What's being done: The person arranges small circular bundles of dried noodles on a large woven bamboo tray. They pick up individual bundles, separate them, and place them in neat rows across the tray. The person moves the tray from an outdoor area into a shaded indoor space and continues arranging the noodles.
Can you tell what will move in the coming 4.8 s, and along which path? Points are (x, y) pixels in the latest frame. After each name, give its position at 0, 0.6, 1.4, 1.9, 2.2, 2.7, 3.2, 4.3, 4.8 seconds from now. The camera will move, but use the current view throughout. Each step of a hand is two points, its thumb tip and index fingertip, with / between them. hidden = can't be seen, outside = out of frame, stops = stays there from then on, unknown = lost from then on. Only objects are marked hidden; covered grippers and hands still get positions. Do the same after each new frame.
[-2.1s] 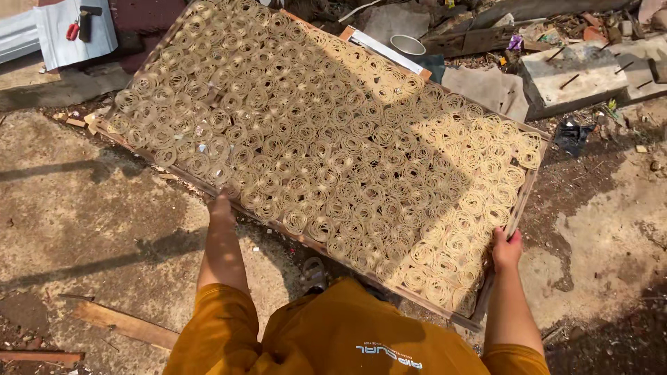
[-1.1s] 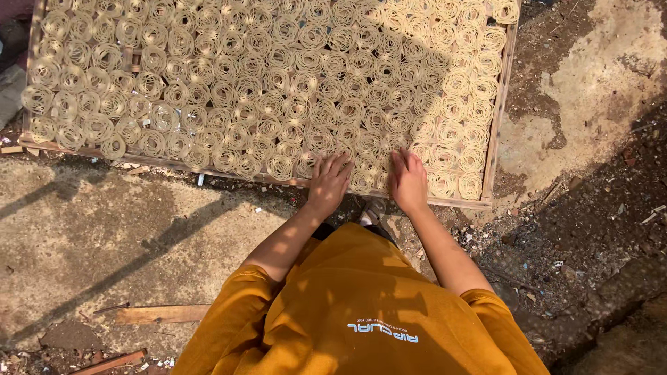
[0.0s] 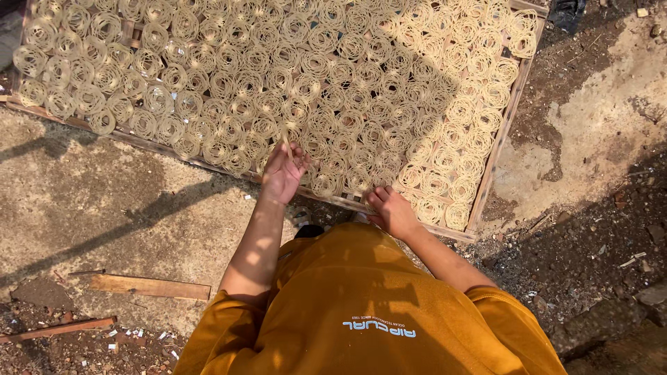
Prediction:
left hand: (289, 145)/(294, 145) (321, 214)/(317, 192) (360, 182)/(362, 157) (382, 195)/(384, 175) (383, 175)/(386, 168) (383, 191)/(378, 183) (347, 164)/(349, 167) (399, 166)/(394, 159) (394, 164)/(391, 153)
right hand: (369, 220)/(368, 198) (364, 222)/(366, 216) (404, 176)/(412, 164) (402, 184)/(407, 179) (428, 152)/(432, 137) (398, 177)/(407, 166) (404, 177)/(398, 166) (437, 166)/(436, 160) (430, 161)/(423, 146)

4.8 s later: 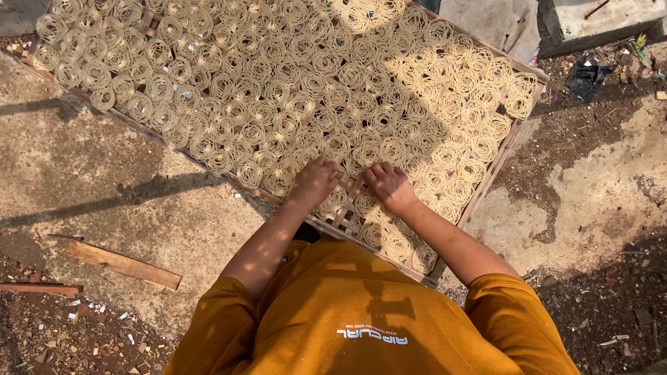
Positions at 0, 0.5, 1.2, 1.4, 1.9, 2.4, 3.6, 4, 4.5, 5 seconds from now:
small cluster of dried noodle coils: hidden hidden (409, 133) (409, 133) (434, 118) (413, 128) (366, 139) (412, 123) hidden hidden
left hand: (337, 182)/(337, 171) (348, 173)/(357, 156) (337, 126)/(334, 126) (345, 148)/(346, 143) (350, 146)/(365, 128) (340, 93)/(336, 93) (362, 147)/(362, 121) (331, 118)/(329, 118) (327, 159)/(344, 144) (374, 86)/(380, 49)
right hand: (375, 187)/(371, 172) (372, 182)/(372, 170) (388, 170)/(390, 161) (370, 157)/(387, 143) (451, 127)/(449, 132) (460, 122)/(454, 123) (379, 131)/(387, 117) (413, 116)/(413, 115) (358, 89)/(370, 71) (377, 74)/(384, 73)

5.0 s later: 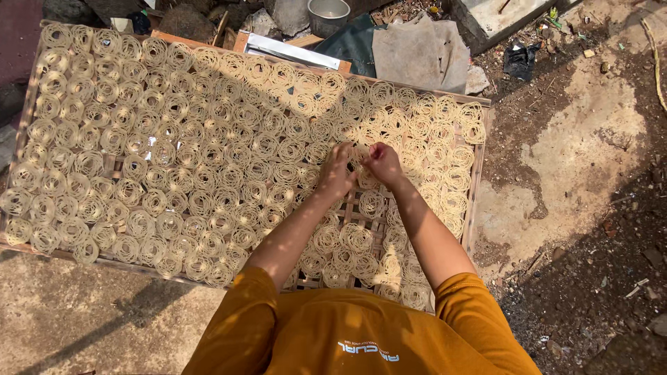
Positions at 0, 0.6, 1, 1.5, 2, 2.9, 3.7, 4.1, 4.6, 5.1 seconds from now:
round dried noodle bundle: (356, 154) (369, 151) (350, 133) (340, 128) (336, 139) (316, 151) (340, 178) (336, 185) (313, 174) (327, 166)
flat patch of dried noodle coils: (388, 107) (388, 107) (380, 104) (394, 126) (364, 176) (334, 183) (355, 189) (357, 196) (334, 188) hidden
strip of dried noodle coils: hidden hidden hidden hidden hidden (415, 191) (355, 209) (373, 187) (427, 158) (347, 203)
left hand: (359, 171)/(355, 141) (357, 160)/(349, 150) (347, 141)/(336, 134) (336, 135)/(323, 127) (349, 158)/(347, 146) (319, 156)/(327, 157) (336, 182)/(340, 181) (353, 195)/(346, 202) (328, 193)/(326, 180) (314, 167)/(324, 170)
right hand: (359, 160)/(365, 158) (393, 93)/(395, 78) (383, 88)/(387, 81) (417, 109)/(421, 103) (390, 207)/(388, 182) (435, 180)/(442, 177) (375, 191)/(381, 174) (383, 185)/(391, 186) (428, 161)/(439, 153) (350, 206)/(358, 209)

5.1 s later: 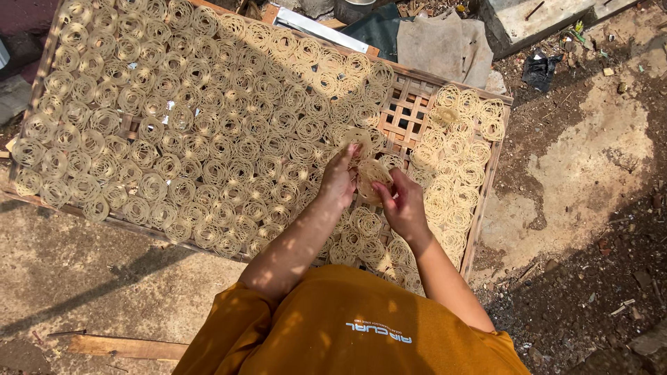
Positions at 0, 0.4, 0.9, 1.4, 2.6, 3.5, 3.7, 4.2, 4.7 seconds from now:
strip of dried noodle coils: (373, 181) (405, 163) (440, 149) hidden hidden hidden hidden hidden hidden
stack of round noodle bundles: hidden hidden (496, 119) (504, 109) (512, 117) (439, 219) (459, 160) (369, 145) (499, 167)
large sheet of dried noodle coils: hidden hidden (440, 187) (440, 187) (442, 156) (374, 187) (361, 213) (349, 195) (409, 122)
left hand: (342, 143)/(351, 147) (369, 170)/(373, 166) (368, 173)/(356, 151) (391, 152)/(404, 137) (434, 91)/(431, 73) (358, 184)/(344, 182) (320, 195)/(329, 190) (284, 154)/(320, 131) (345, 141)/(355, 104)
right hand: (376, 184)/(383, 188) (413, 162)/(413, 164) (431, 134)/(451, 123) (493, 120)/(521, 106) (496, 123)/(488, 115) (421, 224)/(417, 215) (441, 165)/(449, 142) (376, 175)/(367, 146) (466, 155)/(471, 119)

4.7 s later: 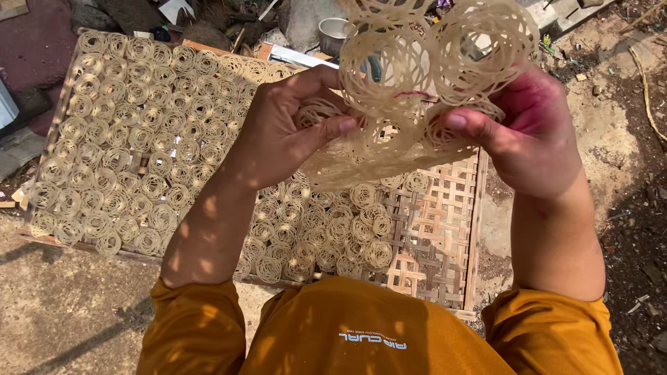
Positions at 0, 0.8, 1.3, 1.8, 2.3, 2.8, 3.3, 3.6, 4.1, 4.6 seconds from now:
stack of round noodle bundles: (474, 109) (413, 119) (466, 158) (412, 163) (475, 152) hidden hidden hidden hidden hidden
large sheet of dried noodle coils: (401, 115) (361, 183) (375, 188) (379, 193) (375, 190) (380, 188) (408, 193) (403, 198) (407, 185) (395, 188)
left hand: (350, 123)/(356, 92) (366, 165)/(367, 144) (377, 152)/(369, 130) (410, 172)/(405, 153) (374, 169)/(372, 166) (361, 153)/(359, 148) (402, 183)/(395, 180) (395, 181)/(394, 171) (405, 206)/(399, 186) (401, 191)/(392, 183)
right hand: (451, 119)/(451, 88) (413, 123)/(415, 114) (459, 162)/(469, 159) (407, 173)/(410, 156) (469, 153)/(474, 149) (412, 187)/(418, 185) (457, 168)/(461, 169) (428, 180)/(433, 176) (442, 161)/(447, 166) (407, 190)/(410, 190)

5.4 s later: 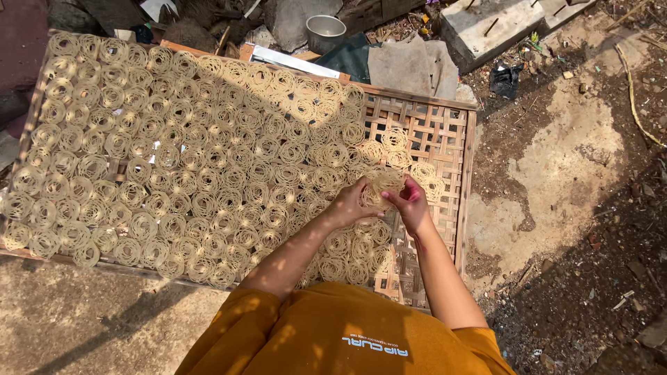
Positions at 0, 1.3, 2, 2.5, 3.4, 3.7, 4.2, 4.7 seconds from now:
clump of dried noodle coils: hidden (304, 233) (309, 228) (299, 222) (257, 211) (286, 201) hidden hidden
small bunch of noodle coils: hidden hidden hidden hidden hidden (205, 195) (264, 205) (276, 202)
left hand: (381, 215)/(370, 181) (292, 233)/(285, 200) (298, 203)/(293, 195) (281, 201)/(274, 186) (238, 207)/(239, 200) (209, 187)/(214, 186) (256, 215)/(258, 201) (233, 185)/(248, 174)
right hand: (385, 193)/(388, 184) (308, 258)/(323, 223) (322, 222)/(324, 208) (313, 239)/(323, 233) (270, 210)/(273, 193) (294, 197)/(295, 193) (271, 212)/(273, 198) (285, 200)/(286, 185)

